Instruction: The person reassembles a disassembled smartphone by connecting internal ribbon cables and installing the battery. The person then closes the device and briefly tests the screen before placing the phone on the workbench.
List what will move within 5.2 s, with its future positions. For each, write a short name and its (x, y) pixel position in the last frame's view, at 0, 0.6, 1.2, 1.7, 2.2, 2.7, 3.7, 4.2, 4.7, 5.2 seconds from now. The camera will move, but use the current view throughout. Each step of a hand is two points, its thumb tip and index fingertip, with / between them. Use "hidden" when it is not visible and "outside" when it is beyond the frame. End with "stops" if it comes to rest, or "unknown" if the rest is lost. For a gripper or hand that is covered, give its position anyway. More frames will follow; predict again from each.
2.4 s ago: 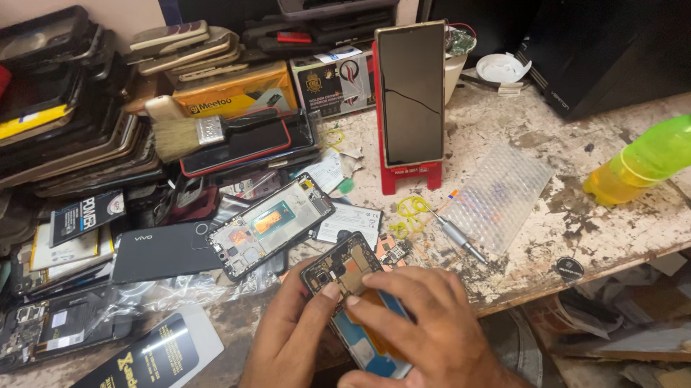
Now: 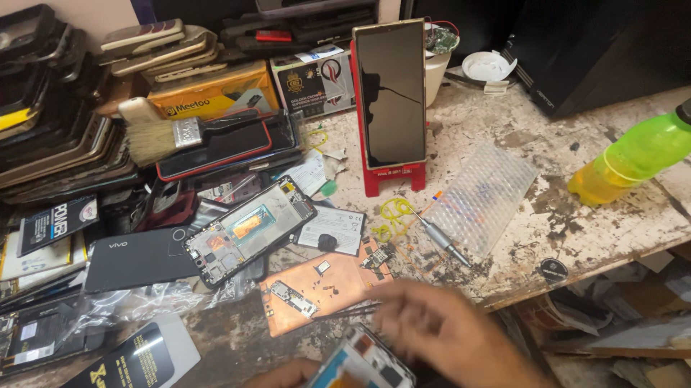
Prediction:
open smartphone chassis with orange ribbon cable: (351, 377) (327, 349) (326, 346) (331, 352) (339, 350) (337, 346) (344, 346) (342, 346) (342, 342) (348, 349)
small circuit board with thin antenna wires: (376, 259) (379, 260) (398, 232) (387, 235) (389, 236) (387, 249) (401, 265) (416, 222) (407, 236) (406, 273)
left hand: (310, 377)/(324, 361) (310, 362)/(308, 301) (311, 357)/(313, 333) (321, 358)/(324, 337) (325, 352)/(330, 329) (326, 344)/(334, 316) (331, 347)/(341, 319) (328, 348)/(338, 319) (325, 345)/(317, 283) (331, 353)/(336, 289)
right hand: (390, 328)/(372, 295) (395, 265)/(383, 248) (400, 233)/(389, 223) (403, 238)/(393, 226) (402, 246)/(389, 213) (403, 259)/(392, 238) (415, 263)/(414, 250) (424, 232)/(424, 207) (419, 239)/(419, 206) (431, 278)/(433, 264)

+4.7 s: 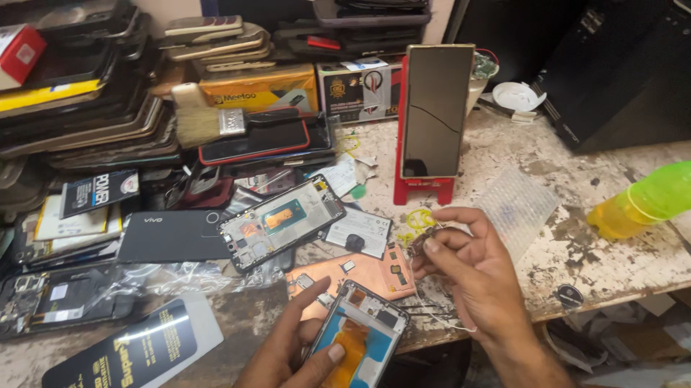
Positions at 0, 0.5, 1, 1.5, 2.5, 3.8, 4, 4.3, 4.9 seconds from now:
open smartphone chassis with orange ribbon cable: (351, 345) (359, 349) (367, 360) stops
small circuit board with thin antenna wires: (422, 240) (425, 273) (402, 311) (383, 316) (383, 315) (390, 315) (391, 315) (390, 315) (384, 311)
left hand: (334, 346)/(328, 286) (343, 351)/(348, 291) (348, 357)/(362, 306) (353, 360)/(361, 313) (354, 363)/(352, 318) (355, 362)/(367, 320) (356, 362)/(367, 320) (354, 363)/(367, 320) (354, 360)/(362, 318)
right hand: (431, 246)/(432, 216) (443, 283)/(445, 270) (422, 330)/(415, 303) (403, 335)/(396, 312) (404, 332)/(398, 311) (415, 326)/(403, 308) (416, 324)/(404, 307) (415, 327)/(405, 309) (407, 332)/(400, 313)

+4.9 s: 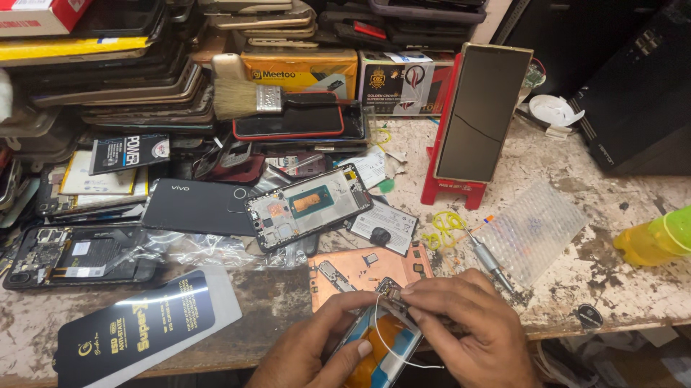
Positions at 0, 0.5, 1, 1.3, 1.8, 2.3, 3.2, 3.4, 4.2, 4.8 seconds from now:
left hand: (364, 341)/(373, 300) (365, 341)/(371, 297) (364, 342)/(368, 289) (358, 345)/(362, 283) (355, 351)/(358, 288) (356, 348)/(365, 287) (360, 348)/(364, 285) stops
right hand: (418, 317)/(413, 298) (413, 315)/(409, 296) (413, 323)/(404, 297) (412, 327)/(401, 299) (405, 328)/(392, 297) (400, 326)/(398, 298) (389, 320)/(401, 296) (391, 319)/(403, 300) (394, 315)/(396, 295) (398, 323)/(401, 287)

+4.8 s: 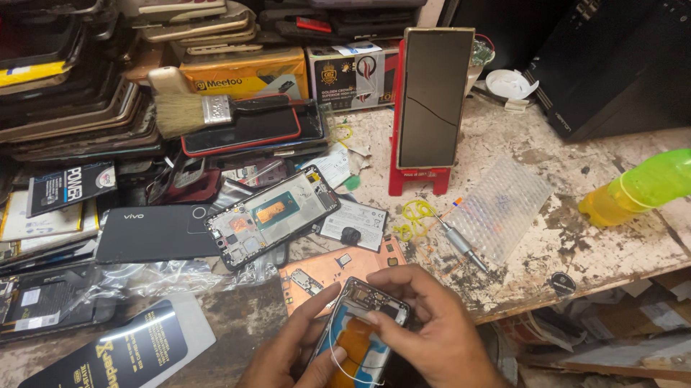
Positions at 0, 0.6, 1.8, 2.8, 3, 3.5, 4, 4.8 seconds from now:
open smartphone chassis with orange ribbon cable: (356, 341) (353, 343) (348, 347) (353, 358) (339, 358) (266, 312) (254, 319) (281, 289)
small circuit board with thin antenna wires: (373, 299) (364, 296) (358, 301) (369, 315) (363, 313) (350, 308) (341, 328) (336, 340)
left hand: (337, 350)/(334, 287) (339, 351)/(338, 287) (334, 352)/(336, 292) (331, 360)/(339, 299) (305, 346)/(312, 291) (317, 362)/(294, 293) (317, 322)/(318, 286) (310, 316)/(323, 273)
right hand: (374, 320)/(373, 283) (374, 326)/(373, 308) (375, 320)/(378, 300) (375, 317)/(360, 290) (376, 302)/(358, 284) (359, 301)/(358, 277) (355, 324)/(354, 295) (355, 334)/(350, 319)

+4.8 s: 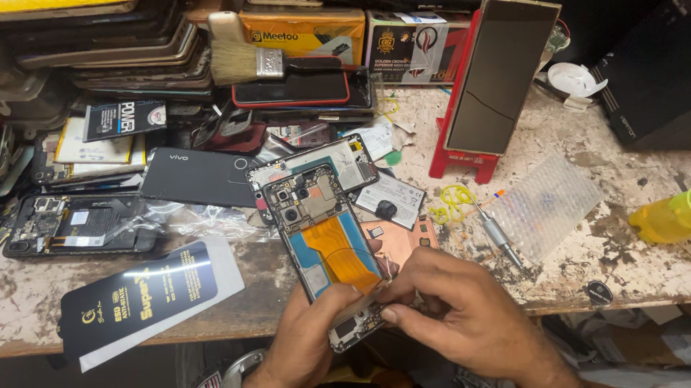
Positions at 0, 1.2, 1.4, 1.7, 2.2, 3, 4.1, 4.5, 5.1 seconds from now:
open smartphone chassis with orange ribbon cable: (326, 254) (341, 257) (336, 256) (333, 255) (329, 252) (319, 262) (321, 264) (317, 265) (309, 265)
small circuit board with thin antenna wires: (369, 318) (371, 325) (369, 326) (374, 319) (383, 308) hidden (401, 304) (398, 300) (383, 309)
left hand: (349, 288)/(368, 251) (359, 290)/(377, 255) (359, 297)/(372, 254) (365, 312)/(369, 254) (359, 312)/(362, 246) (361, 317)/(368, 255) (360, 325)/(362, 254) (362, 323)/(363, 256) (358, 314)/(361, 254)
right hand: (392, 318)/(389, 302) (392, 335)/(385, 314) (393, 343)/(384, 316) (398, 338)/(390, 311) (401, 320)/(404, 301) (394, 319)/(408, 316) (399, 320)/(416, 296) (397, 315)/(412, 289) (397, 308)/(404, 285)

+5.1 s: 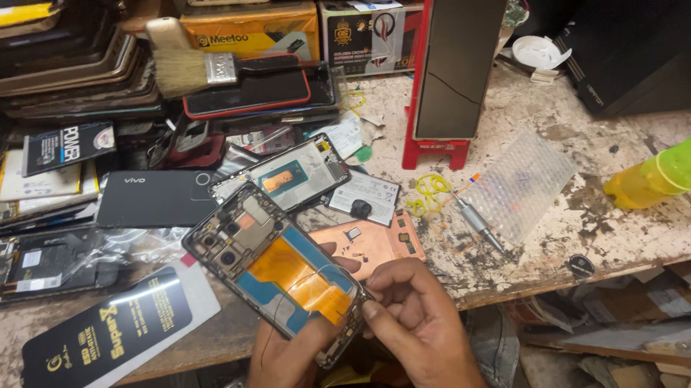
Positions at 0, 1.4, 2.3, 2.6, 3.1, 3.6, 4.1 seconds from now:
open smartphone chassis with orange ribbon cable: (276, 272) (304, 260) (316, 260) (314, 260) (318, 262) (307, 258) (303, 257)
small circuit board with thin antenna wires: (355, 313) (353, 321) (358, 325) (358, 323) (357, 328) hidden hidden
left hand: (328, 320)/(331, 256) (324, 299)/(345, 253) (332, 303)/(349, 256) (332, 302)/(348, 254) (332, 302)/(351, 258) (342, 319)/(348, 250) (348, 322)/(348, 254)
right hand: (370, 310)/(377, 286) (364, 342)/(359, 315) (370, 346)/(363, 312) (370, 344)/(363, 307) (372, 346)/(362, 310) (377, 323)/(370, 312) (374, 322)/(387, 293)

